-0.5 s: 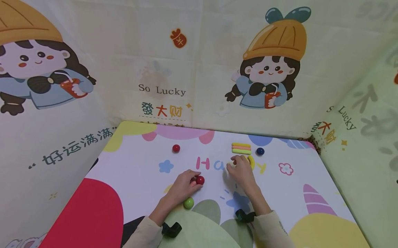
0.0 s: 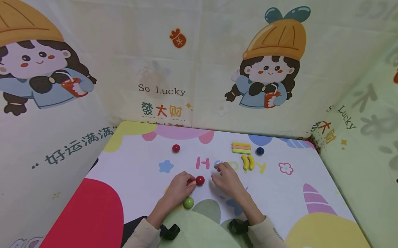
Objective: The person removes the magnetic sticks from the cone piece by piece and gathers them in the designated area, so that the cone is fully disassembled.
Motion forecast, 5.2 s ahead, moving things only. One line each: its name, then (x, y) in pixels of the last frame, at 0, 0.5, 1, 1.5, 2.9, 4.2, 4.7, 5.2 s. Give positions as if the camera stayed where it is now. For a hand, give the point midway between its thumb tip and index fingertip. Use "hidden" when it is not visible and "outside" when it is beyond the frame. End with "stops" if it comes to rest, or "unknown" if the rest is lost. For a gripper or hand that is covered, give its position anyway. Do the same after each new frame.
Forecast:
red magnetic ball: (200, 180) (204, 180) (204, 180) (205, 179) (230, 159) (264, 157) stops
right hand: (213, 174) (203, 183) (202, 182) (202, 182) (229, 161) (264, 158) stops

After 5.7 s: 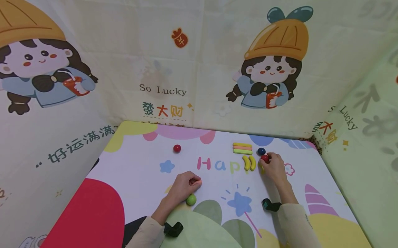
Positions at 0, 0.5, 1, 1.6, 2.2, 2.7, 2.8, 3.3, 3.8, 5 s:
green magnetic ball: (191, 200) (191, 200) (192, 201) (191, 199) (194, 192) (198, 188) stops
pink curved magnetic stick: (197, 183) (197, 183) (195, 186) (196, 186) (205, 186) (207, 184) (208, 184) (208, 184) (208, 185) (212, 184)
right hand: (266, 158) (267, 158) (259, 156) (239, 162) (223, 170) (212, 181) (211, 182) (206, 188) (205, 189) (211, 188)

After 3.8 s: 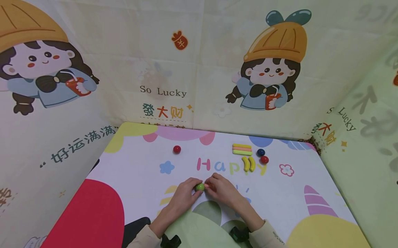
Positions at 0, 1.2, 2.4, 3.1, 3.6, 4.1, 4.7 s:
green magnetic ball: (200, 187) (200, 187) (200, 187) (200, 188) (199, 187) (199, 185) (187, 168)
pink curved magnetic stick: (208, 185) (211, 185) (231, 161) (236, 160) (236, 159) (235, 159) (238, 162)
left hand: (202, 189) (201, 189) (201, 190) (201, 190) (201, 189) (200, 188) (188, 170)
right hand: (204, 189) (210, 189) (231, 165) (237, 164) (238, 163) (236, 162) (222, 171)

